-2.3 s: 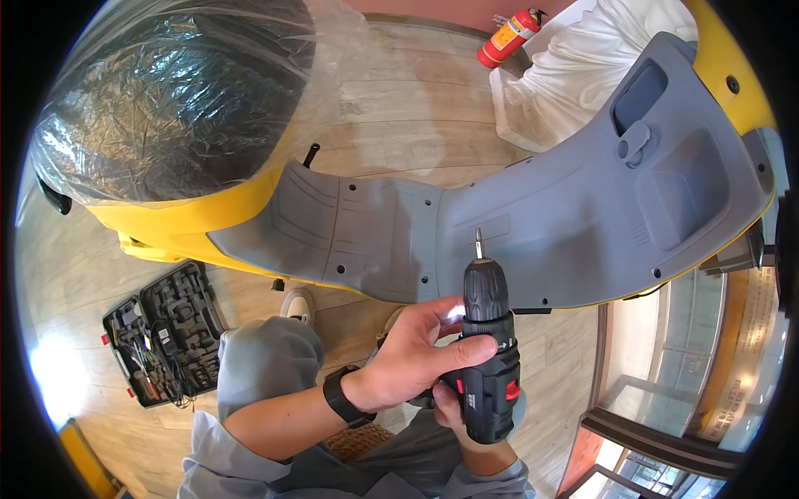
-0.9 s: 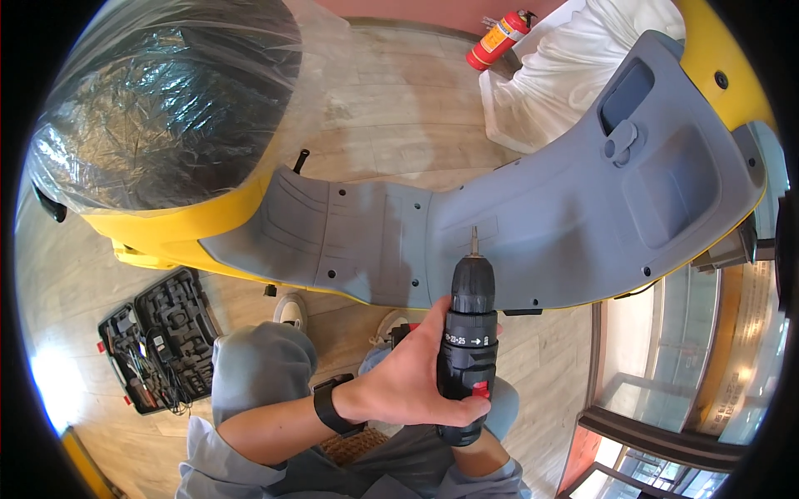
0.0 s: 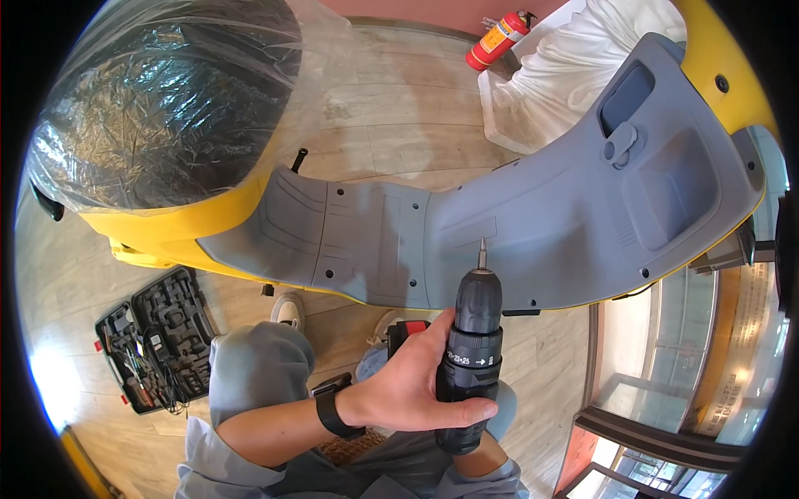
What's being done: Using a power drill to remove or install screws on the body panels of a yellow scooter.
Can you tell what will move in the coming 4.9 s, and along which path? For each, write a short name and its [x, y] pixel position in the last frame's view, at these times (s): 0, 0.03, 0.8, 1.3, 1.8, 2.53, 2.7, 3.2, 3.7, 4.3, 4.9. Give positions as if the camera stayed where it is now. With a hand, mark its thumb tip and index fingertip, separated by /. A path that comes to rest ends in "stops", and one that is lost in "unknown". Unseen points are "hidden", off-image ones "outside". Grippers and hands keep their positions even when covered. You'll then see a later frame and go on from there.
black cordless power drill: [469, 374] [469, 374] [472, 372] [483, 345] [482, 339] [482, 343] [484, 349] [427, 307] [444, 323] [452, 337] [519, 292]
left hand: [482, 415]/[488, 322] [482, 415]/[488, 322] [480, 412]/[489, 321] [465, 348]/[463, 299] [463, 359]/[452, 278] [465, 370]/[457, 283] [458, 374]/[462, 293] [444, 338]/[420, 288] [460, 364]/[433, 303] [471, 382]/[439, 312] [460, 291]/[476, 298]
right hand: [412, 371]/[424, 335] [412, 371]/[424, 335] [420, 377]/[426, 338] [461, 397]/[429, 336] [466, 389]/[418, 344] [456, 391]/[418, 348] [437, 385]/[425, 341] [442, 328]/[467, 296] [440, 332]/[477, 309] [432, 339]/[467, 328] [501, 326]/[494, 310]

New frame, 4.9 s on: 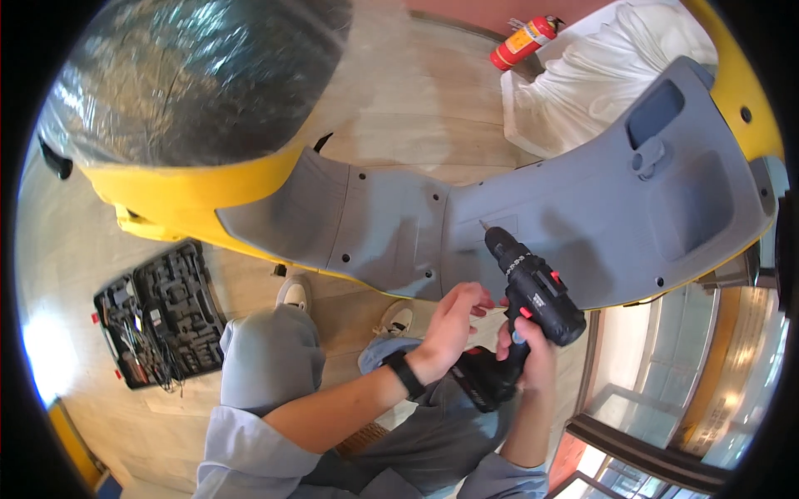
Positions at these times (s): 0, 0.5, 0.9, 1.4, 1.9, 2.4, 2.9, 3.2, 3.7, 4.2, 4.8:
black cordless power drill: [534, 289] [489, 284] [480, 282] [477, 274] [476, 265] [479, 270] [476, 268] [474, 268] [473, 272] [478, 268] [475, 262]
left hand: [477, 285]/[490, 293] [453, 277]/[472, 286] [444, 277]/[467, 284] [442, 273]/[468, 279] [441, 272]/[467, 278] [432, 275]/[456, 278] [442, 274]/[483, 280] [438, 275]/[481, 281] [438, 281]/[483, 287] [444, 274]/[482, 288] [443, 270]/[483, 284]
right hand: [515, 322]/[508, 306] [487, 308]/[485, 311] [476, 304]/[476, 307] [475, 297]/[476, 299] [471, 291]/[473, 293] [468, 289]/[471, 296] [469, 293]/[468, 297] [470, 297]/[466, 297] [467, 302]/[463, 297] [473, 294]/[475, 298] [473, 290]/[473, 293]

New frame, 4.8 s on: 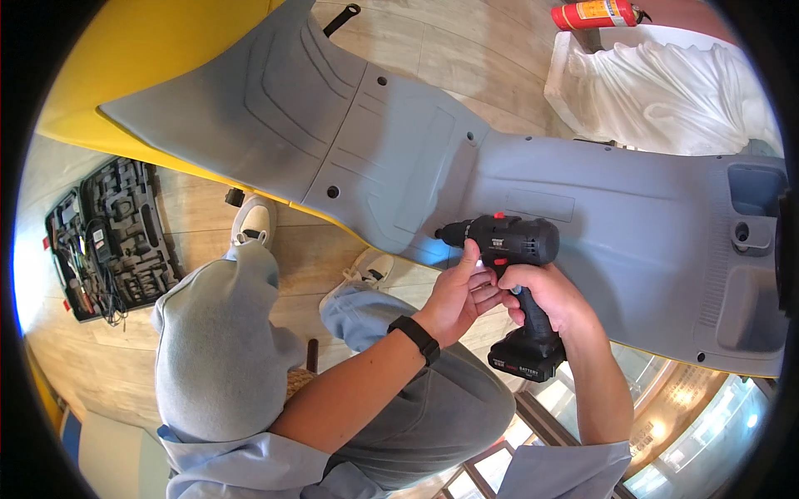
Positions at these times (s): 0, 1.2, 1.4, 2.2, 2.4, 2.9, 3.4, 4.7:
left hand: [466, 239]/[505, 267] [470, 236]/[502, 266] [467, 237]/[499, 266] [462, 239]/[502, 269] [469, 240]/[497, 268] [457, 239]/[500, 258] [459, 241]/[500, 259] [470, 240]/[458, 238]

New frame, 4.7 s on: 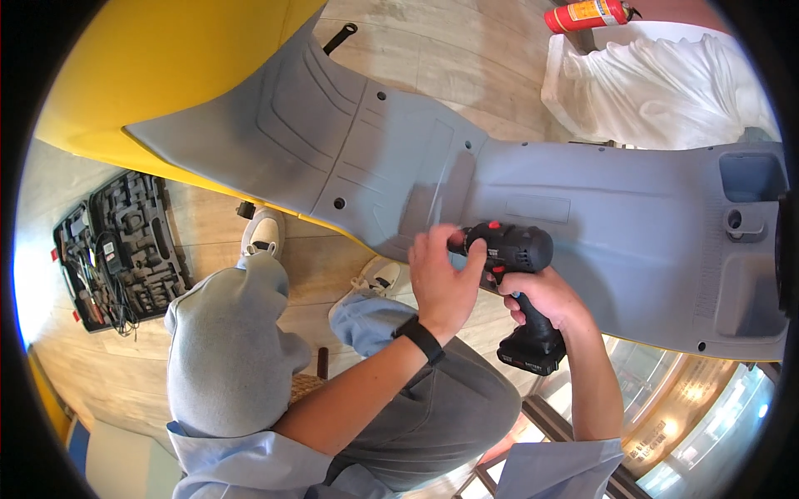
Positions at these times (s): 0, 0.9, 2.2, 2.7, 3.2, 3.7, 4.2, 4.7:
left hand: [471, 245]/[459, 243] [483, 237]/[490, 223] [492, 233]/[498, 232] [496, 279]/[467, 236] [497, 270]/[468, 227] [502, 280]/[468, 233] [506, 274]/[475, 228] [489, 210]/[475, 219]

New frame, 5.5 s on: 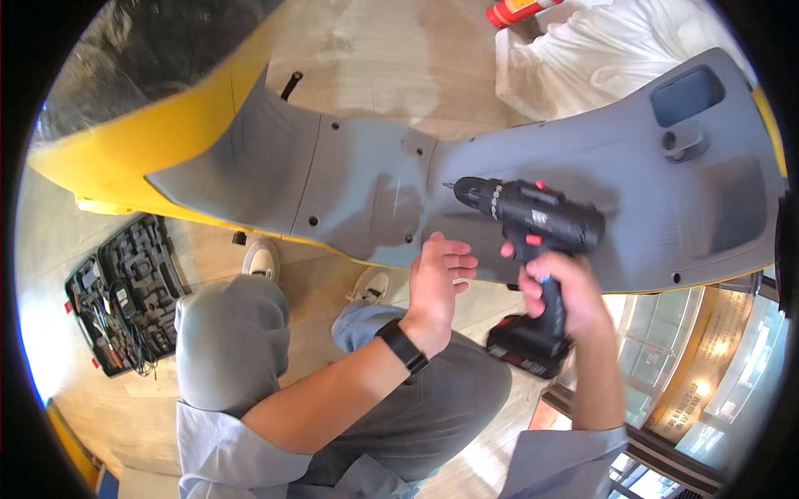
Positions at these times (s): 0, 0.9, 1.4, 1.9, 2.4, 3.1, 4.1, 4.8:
black cordless power drill: [537, 218] [471, 361] [468, 368] [470, 353] [468, 351] [469, 354] [491, 347] [519, 357]
left hand: [439, 238]/[460, 254] [444, 331]/[482, 318] [427, 318]/[481, 317] [463, 312]/[496, 310] [472, 322]/[493, 301] [475, 326]/[496, 302] [480, 340]/[502, 303] [490, 383]/[520, 311]
right hand: [526, 264]/[506, 255] [423, 373]/[441, 354] [418, 379]/[440, 355] [427, 344]/[438, 328] [422, 344]/[435, 330] [417, 348]/[435, 330] [429, 364]/[453, 334] [454, 382]/[463, 347]

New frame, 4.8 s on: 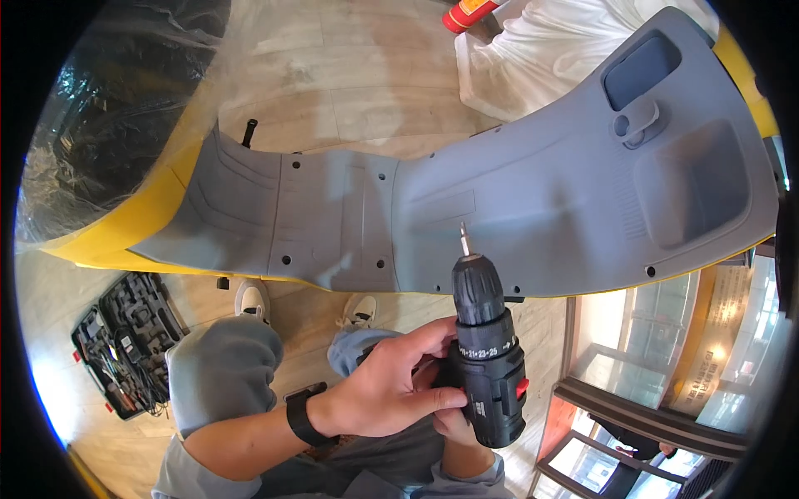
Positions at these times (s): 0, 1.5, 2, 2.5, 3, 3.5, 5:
black cordless power drill: [491, 371] [486, 397] [494, 363] [451, 288] [432, 270] [431, 264] [422, 256]
left hand: [459, 400]/[482, 327] [459, 432]/[499, 346] [464, 399]/[495, 328] [441, 306]/[430, 300] [457, 315]/[421, 292] [457, 310]/[422, 286] [455, 304]/[424, 272]
right hand: [430, 399]/[438, 364] [442, 424]/[455, 395] [432, 390]/[444, 359] [444, 320]/[442, 301] [431, 292]/[432, 284] [430, 285]/[430, 280] [417, 279]/[421, 277]

